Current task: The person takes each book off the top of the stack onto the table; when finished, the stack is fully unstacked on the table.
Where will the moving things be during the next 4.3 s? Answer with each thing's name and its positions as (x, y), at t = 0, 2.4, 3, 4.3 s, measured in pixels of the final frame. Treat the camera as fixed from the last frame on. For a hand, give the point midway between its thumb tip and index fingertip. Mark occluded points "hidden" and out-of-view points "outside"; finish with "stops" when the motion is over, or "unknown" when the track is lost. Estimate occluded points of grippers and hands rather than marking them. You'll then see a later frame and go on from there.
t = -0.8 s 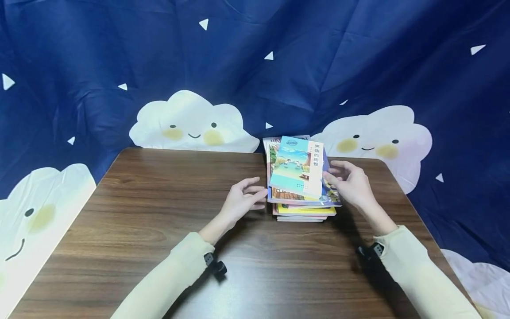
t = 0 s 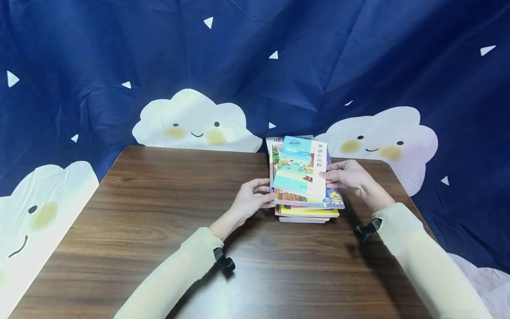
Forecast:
small light blue and white book: (300, 167) hidden (365, 184) (365, 184)
Sherlock Holmes book with blue-coated figure: (297, 198) (297, 198) (302, 175) (364, 199)

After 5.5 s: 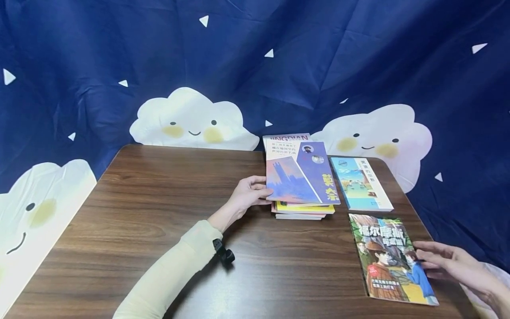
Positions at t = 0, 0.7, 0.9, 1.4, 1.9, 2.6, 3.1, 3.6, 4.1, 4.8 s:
large purple Monet book: (300, 172) (300, 172) (301, 172) (302, 172) (286, 187) (297, 251) (299, 269) (305, 271) stops
Aesop's Fables book with lion cover: (287, 138) (287, 138) (287, 138) (287, 138) (287, 138) (287, 138) (287, 138) (287, 138) (287, 138) (296, 164)
left hand: (277, 185) (276, 176) (276, 174) (276, 174) (262, 194) (264, 258) (270, 273) (274, 269) (266, 202) (284, 178)

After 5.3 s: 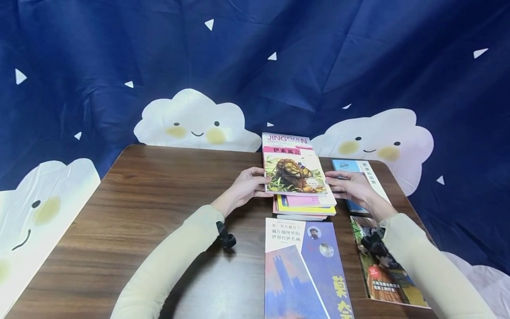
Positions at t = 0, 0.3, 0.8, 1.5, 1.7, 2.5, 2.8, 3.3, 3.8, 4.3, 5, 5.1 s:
Aesop's Fables book with lion cover: (292, 164) (276, 164) (236, 178) (242, 176) stops
small pink and white book: (310, 199) (310, 199) (310, 199) (310, 199) (310, 199) (310, 199) (305, 178) (303, 178) (295, 181) (265, 181) (189, 162) (186, 165)
left hand: (276, 176) (258, 174) (221, 186) (226, 185) (225, 183) (282, 181) (286, 181) (288, 184) (280, 186) (251, 182) (179, 166) (176, 168)
right hand: (331, 175) (330, 178) (329, 178) (330, 179) (330, 178) (330, 179) (330, 180) (328, 181) (328, 185) stops

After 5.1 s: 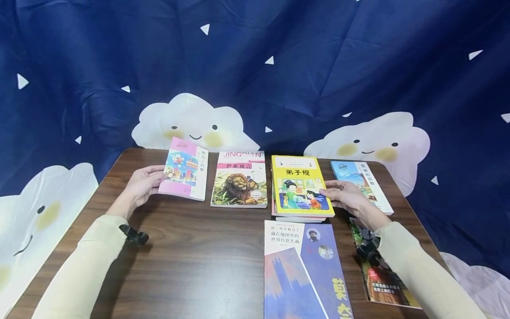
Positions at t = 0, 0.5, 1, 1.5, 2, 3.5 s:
left hand: (175, 171) (179, 174) (196, 170) (256, 189) (283, 192) unknown

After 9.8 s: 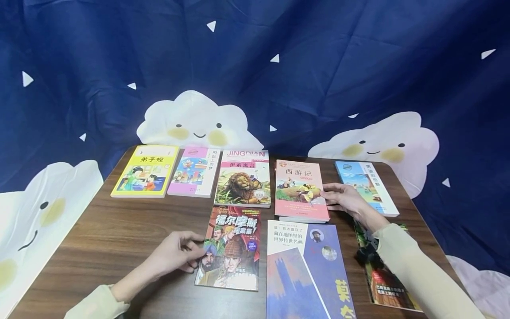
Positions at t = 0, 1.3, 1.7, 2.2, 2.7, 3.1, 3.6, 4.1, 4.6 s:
salmon pink Journey to the West book: (300, 189) (300, 189) (300, 189) (269, 183) (210, 197) (174, 224) (171, 233) stops
left hand: (213, 245) (283, 196) (285, 196) (255, 189) (193, 207) (154, 232) (149, 239) (204, 209) (265, 204)

